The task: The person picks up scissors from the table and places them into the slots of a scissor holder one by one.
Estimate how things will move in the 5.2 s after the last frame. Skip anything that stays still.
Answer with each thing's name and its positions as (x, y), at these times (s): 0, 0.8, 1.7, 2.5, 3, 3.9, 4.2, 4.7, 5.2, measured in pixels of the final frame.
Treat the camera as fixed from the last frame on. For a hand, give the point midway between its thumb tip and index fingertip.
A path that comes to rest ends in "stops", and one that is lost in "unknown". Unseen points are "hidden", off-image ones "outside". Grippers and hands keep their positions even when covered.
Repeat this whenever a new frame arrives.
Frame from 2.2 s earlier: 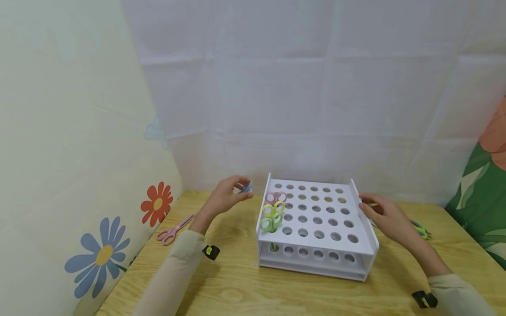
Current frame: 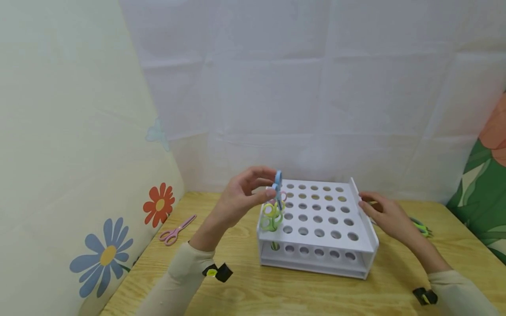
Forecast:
small blue scissors: (278, 187) (288, 209) (289, 224) stops
left hand: (267, 185) (279, 202) (280, 216) (279, 218) (282, 219) (242, 198) (212, 210) (173, 230) (168, 242)

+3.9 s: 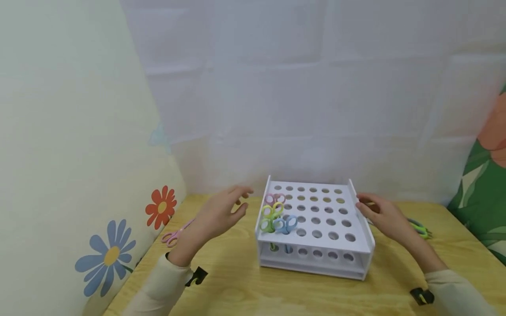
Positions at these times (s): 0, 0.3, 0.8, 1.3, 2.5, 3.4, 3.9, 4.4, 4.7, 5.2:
small pink scissors: (176, 233) (179, 232) (184, 229) (182, 231) (184, 232) (190, 225) (196, 217) (202, 214) (210, 209) (233, 204)
left hand: (241, 200) (212, 211) (174, 231) (170, 243) (177, 243) (178, 226) (186, 213) (189, 201) (197, 196) (216, 190)

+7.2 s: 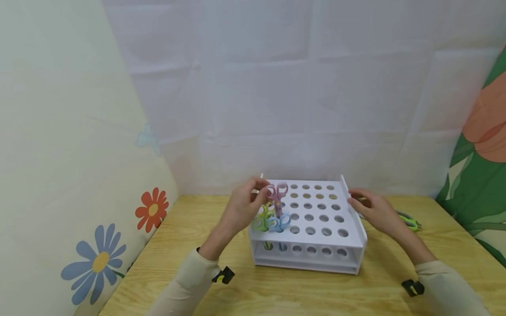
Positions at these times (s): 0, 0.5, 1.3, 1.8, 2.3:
small pink scissors: (277, 198) (279, 207) stops
left hand: (260, 188) (266, 204) (264, 202) (245, 183) (250, 189)

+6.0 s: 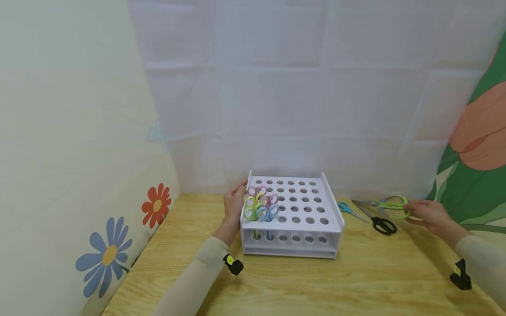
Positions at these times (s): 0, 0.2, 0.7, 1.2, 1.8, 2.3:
large green and gray scissors: (384, 205) (382, 202) (381, 198) (382, 186) (363, 167) (338, 177)
right hand: (393, 204) (394, 199) (391, 188) (393, 176) (381, 154) (353, 156)

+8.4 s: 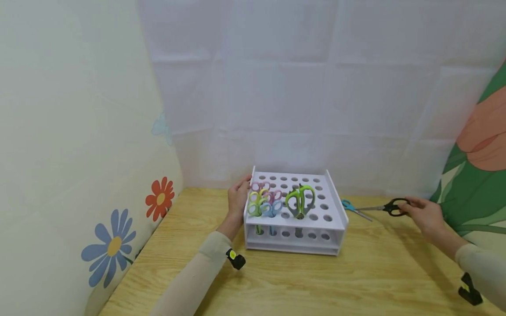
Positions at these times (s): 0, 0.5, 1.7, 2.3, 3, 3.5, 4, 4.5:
black-handled scissors: (387, 207) (387, 203) (359, 169) (327, 182) (313, 194) (311, 199) stops
right hand: (394, 199) (391, 194) (368, 157) (329, 165) (305, 180) (302, 188) (302, 189) (304, 185)

